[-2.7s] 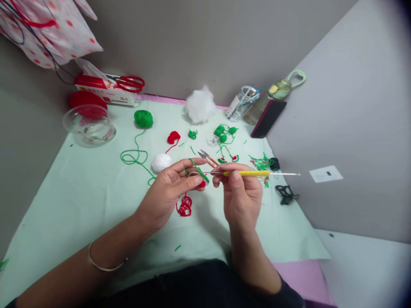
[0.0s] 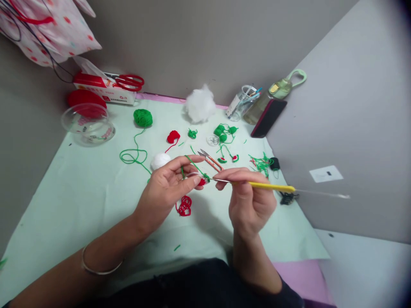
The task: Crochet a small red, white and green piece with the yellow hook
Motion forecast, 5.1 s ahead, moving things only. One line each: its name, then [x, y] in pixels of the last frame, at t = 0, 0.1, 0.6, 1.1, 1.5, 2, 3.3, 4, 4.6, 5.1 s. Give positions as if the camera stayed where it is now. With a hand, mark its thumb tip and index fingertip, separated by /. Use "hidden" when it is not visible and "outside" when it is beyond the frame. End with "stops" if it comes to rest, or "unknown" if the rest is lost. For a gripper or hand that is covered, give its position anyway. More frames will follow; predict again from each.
yellow crochet hook: [267, 186] [261, 180] [254, 177] [253, 178] [254, 181] [254, 177] [251, 178] [247, 173] [234, 179] [243, 173]
left hand: [203, 174]/[204, 159] [204, 175]/[205, 159] [207, 178]/[208, 159] [207, 179]/[208, 159] [205, 173]/[205, 161] [205, 173]/[201, 173] [209, 175]/[202, 175] [210, 178]/[206, 167] [208, 181]/[203, 154] [208, 180]/[207, 160]
right hand: [240, 180]/[227, 178] [241, 177]/[229, 177] [235, 173]/[224, 172] [234, 174]/[224, 171] [234, 175]/[224, 171] [236, 174]/[226, 172] [231, 174]/[221, 173] [232, 169]/[222, 169] [214, 178]/[209, 175] [227, 170]/[218, 170]

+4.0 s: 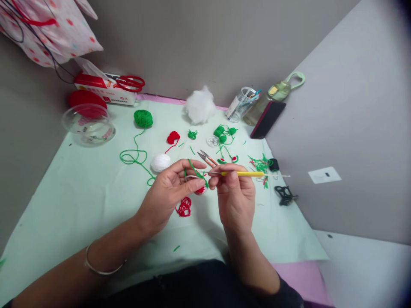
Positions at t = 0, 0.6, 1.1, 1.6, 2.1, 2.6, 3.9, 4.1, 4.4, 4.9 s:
yellow crochet hook: [245, 174] [233, 179] [241, 173] [252, 173] [251, 208] [230, 220] [241, 185] [237, 195] [220, 193] [204, 194]
left hand: [209, 178]/[205, 168] [207, 182]/[203, 155] [207, 180]/[206, 160] [204, 178]/[205, 160] [203, 177]/[200, 157] [208, 179]/[212, 168] [204, 177]/[207, 165] [206, 175]/[208, 164] [201, 173]/[204, 160] [203, 172]/[199, 169]
right hand: [231, 170]/[221, 170] [214, 179]/[208, 175] [226, 170]/[218, 170] [236, 172]/[224, 175] [220, 193]/[210, 184] [207, 190]/[199, 179] [218, 180]/[210, 175] [213, 186]/[207, 178] [211, 177]/[203, 166] [201, 175]/[202, 173]

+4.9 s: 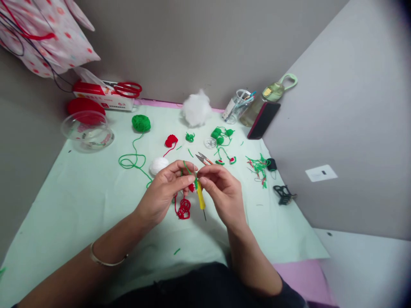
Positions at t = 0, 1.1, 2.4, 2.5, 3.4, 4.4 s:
yellow crochet hook: [201, 196] [207, 198] [195, 201] [193, 199] [167, 186] [185, 188]
small red, white and green crochet piece: [193, 186] [194, 185] [188, 182] [186, 182] [162, 170] [168, 174]
orange thread snips: [204, 159] [204, 159] [204, 159] [204, 159] [186, 176] [184, 178]
left hand: [200, 175]/[196, 171] [198, 176]/[198, 161] [197, 171]/[193, 165] [196, 170]/[192, 165] [171, 155]/[168, 150] [174, 163]/[168, 164]
right hand: [198, 178]/[199, 175] [197, 179]/[204, 177] [202, 170]/[204, 180] [205, 166]/[202, 176] [194, 176]/[184, 188] [188, 178]/[186, 188]

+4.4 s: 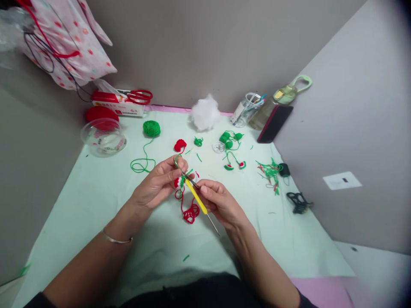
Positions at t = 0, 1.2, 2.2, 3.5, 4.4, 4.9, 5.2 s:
yellow crochet hook: [196, 196] [193, 185] [195, 174] [224, 179] [228, 179] [238, 168] [243, 193]
small red, white and green crochet piece: [179, 181] [172, 174] [164, 169] [194, 179] stops
orange thread snips: [195, 186] [224, 162] hidden [207, 163] stops
left hand: [186, 171]/[179, 171] [176, 160]/[171, 163] [166, 151]/[161, 154] [196, 172]/[191, 145] [196, 172]/[194, 152] [197, 172]/[197, 155] [197, 173]/[195, 156]
right hand: [199, 186]/[196, 195] [226, 166]/[216, 173] [173, 181]/[178, 165] [202, 173]/[198, 170] [208, 174]/[203, 167] [225, 167]/[213, 172] [215, 182]/[202, 179]

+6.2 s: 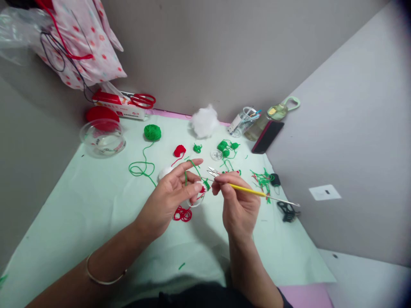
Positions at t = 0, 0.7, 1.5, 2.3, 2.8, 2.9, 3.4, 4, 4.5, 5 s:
yellow crochet hook: [245, 190] [249, 182] [248, 203] [237, 189] [249, 180] [253, 185] [231, 219] [250, 196] [247, 180] [234, 211]
left hand: [206, 181]/[204, 160] [207, 184]/[204, 162] [203, 180]/[203, 167] [207, 184]/[207, 167] [205, 183]/[206, 168] [204, 184]/[205, 166] [208, 184]/[206, 168] [206, 180]/[208, 172] [207, 185]/[209, 171] [209, 188]/[201, 163]
right hand: [222, 183]/[216, 180] [231, 183]/[221, 184] [218, 191]/[211, 184] [218, 184]/[213, 181] [232, 180]/[222, 180] [229, 184]/[219, 183] [211, 193]/[204, 186] [223, 186]/[216, 181] [232, 178]/[222, 180] [209, 195]/[200, 187]

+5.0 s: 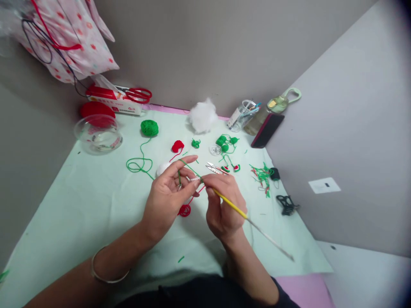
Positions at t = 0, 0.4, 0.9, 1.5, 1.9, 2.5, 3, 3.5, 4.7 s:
yellow crochet hook: [231, 204] [248, 179] [253, 186] [247, 177] [244, 198] [254, 185] [245, 173] [223, 211] [245, 175]
left hand: [205, 182]/[197, 158] [201, 174]/[203, 160] stops
right hand: [205, 189]/[196, 181] [226, 176]/[217, 175] [223, 179]/[215, 174] [227, 175]/[217, 175] [216, 184]/[207, 179] [223, 179]/[215, 174] [228, 172]/[218, 175] [207, 186]/[199, 183] [229, 174]/[217, 176]

